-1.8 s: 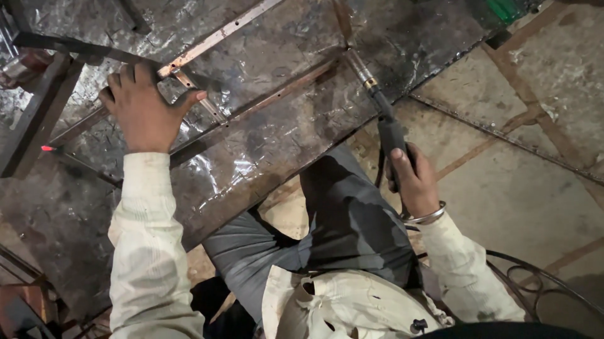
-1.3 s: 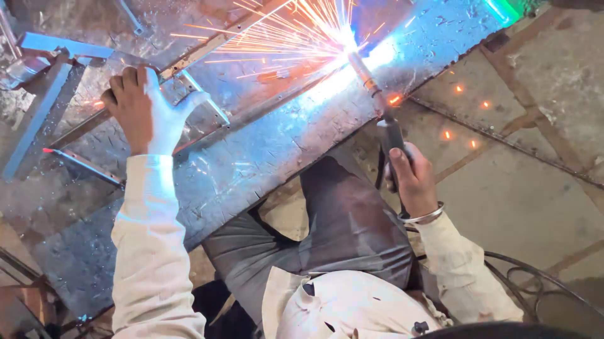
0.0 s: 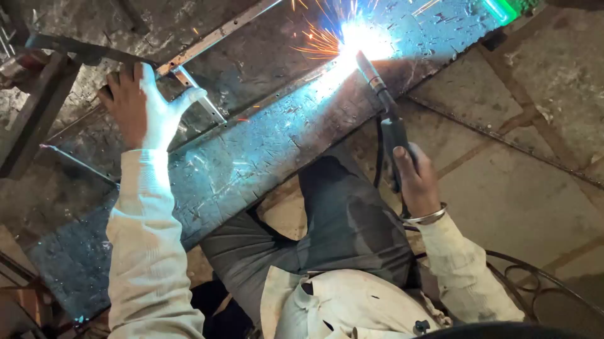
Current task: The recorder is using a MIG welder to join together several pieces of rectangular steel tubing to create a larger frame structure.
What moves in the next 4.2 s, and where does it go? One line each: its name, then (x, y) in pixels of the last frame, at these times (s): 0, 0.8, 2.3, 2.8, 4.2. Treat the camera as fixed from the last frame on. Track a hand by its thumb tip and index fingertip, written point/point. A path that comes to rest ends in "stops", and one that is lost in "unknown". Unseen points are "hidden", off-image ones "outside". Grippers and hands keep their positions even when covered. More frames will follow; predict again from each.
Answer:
MIG welding torch: (393, 130) (390, 92) (368, 71) (369, 72) (416, 110)
rectangular steel tube frame: (203, 97) (202, 96) (201, 95) (203, 93) (204, 83)
left hand: (205, 94)/(140, 61) (204, 97)/(142, 69) (204, 93)/(147, 72) (205, 93)/(143, 61) (208, 76)/(157, 58)
right hand: (400, 147)/(392, 158) (394, 114)/(385, 115) (373, 92)/(365, 102) (374, 95)/(366, 106) (420, 129)/(407, 138)

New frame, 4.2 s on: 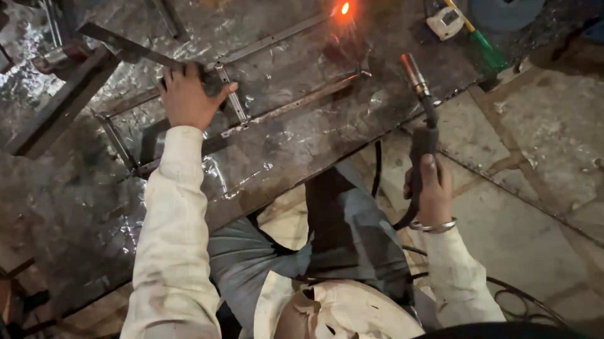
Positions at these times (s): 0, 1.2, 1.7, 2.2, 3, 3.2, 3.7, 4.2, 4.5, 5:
MIG welding torch: (426, 139) (429, 155) (419, 155) (410, 152) (401, 129) (400, 129) (400, 131) stops
rectangular steel tube frame: (231, 94) (224, 114) (249, 138) (286, 132) (300, 127) stops
left hand: (237, 88)/(192, 67) (196, 113)/(175, 119) (243, 139)/(215, 139) (285, 173)/(264, 170) (306, 178)/(277, 179) (308, 178)/(278, 180) (286, 177)/(278, 172) (288, 181)/(277, 176) (294, 175)/(275, 170) (291, 179)/(273, 173)
right hand: (428, 156)/(414, 164) (435, 172)/(420, 176) (430, 172)/(414, 176) (419, 170)/(407, 170) (403, 154)/(412, 144) (404, 153)/(412, 142) (400, 152)/(410, 144) stops

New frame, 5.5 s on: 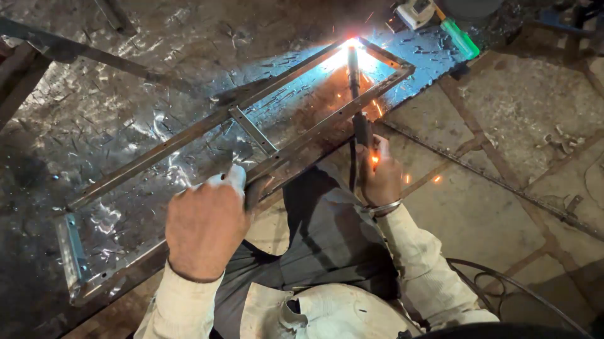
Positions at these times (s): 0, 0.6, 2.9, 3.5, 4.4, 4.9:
MIG welding torch: (360, 124) (370, 131) (313, 158) (306, 152) (340, 166) (366, 173)
rectangular steel tube frame: (253, 131) (203, 104) hidden (99, 110) (99, 48) (125, 168)
left hand: (252, 194)/(232, 188) (190, 143)/(165, 134) unknown
right hand: (362, 147)/(372, 136) (372, 160)/(374, 150) (328, 179)/(327, 167) (315, 170)/(323, 157) (353, 184)/(351, 187) (381, 188)/(375, 190)

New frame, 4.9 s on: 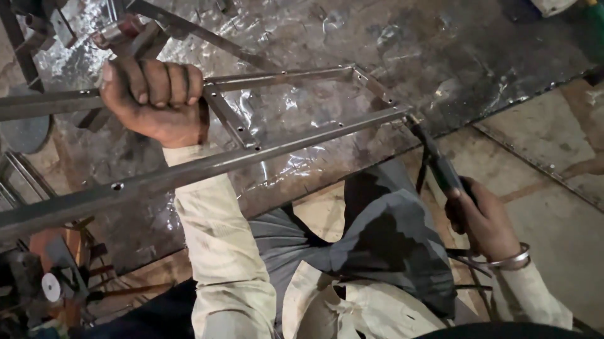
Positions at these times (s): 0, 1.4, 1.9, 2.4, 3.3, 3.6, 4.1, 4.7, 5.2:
MIG welding torch: (441, 169) (451, 161) (471, 161) (454, 165) (415, 171) (428, 166) (429, 163) (418, 160) (383, 128)
rectangular steel tube frame: (229, 119) (260, 104) (284, 65) (268, 53) (219, 16) (300, 29) (488, 83) (493, 61) (490, 89)
left hand: (102, 75)/(142, 96) (269, 140)/(258, 138) (311, 35)/(292, 15) unknown
right hand: (455, 188)/(448, 190) (465, 187)/(456, 185) (482, 189)/(469, 186) (471, 189)/(459, 182) (434, 194)/(426, 191) (444, 186)/(437, 184) (449, 178)/(446, 176) (408, 159)/(415, 156) (388, 151)/(405, 146)

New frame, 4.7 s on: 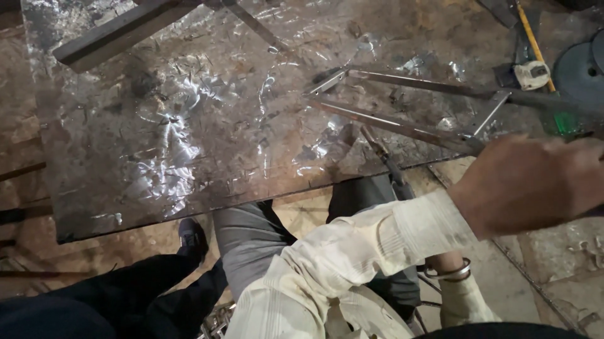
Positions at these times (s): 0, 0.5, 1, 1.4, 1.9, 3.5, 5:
MIG welding torch: (400, 186) (379, 150) (375, 145) (375, 146) (373, 146) (422, 175) hidden
rectangular steel tube frame: (491, 117) (485, 137) (481, 141) (479, 141) (479, 137) outside outside
left hand: (598, 183)/(597, 167) (593, 203)/(602, 184) (576, 209)/outside (566, 217)/(582, 204) (575, 213)/(597, 196) outside outside
right hand: (394, 183)/(396, 182) (382, 171)/(392, 172) (378, 162)/(389, 163) (377, 162)/(386, 160) (376, 162)/(383, 159) (429, 193)/(421, 191) (288, 231)/(289, 232)

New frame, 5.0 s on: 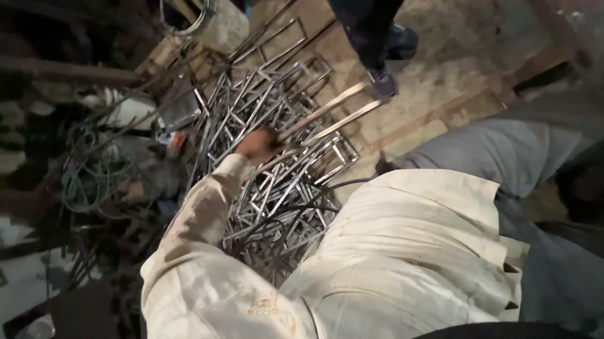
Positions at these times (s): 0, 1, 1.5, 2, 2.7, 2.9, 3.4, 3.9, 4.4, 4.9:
left hand: (287, 147)/(275, 145) outside unknown
right hand: (558, 263)/(550, 264) outside unknown

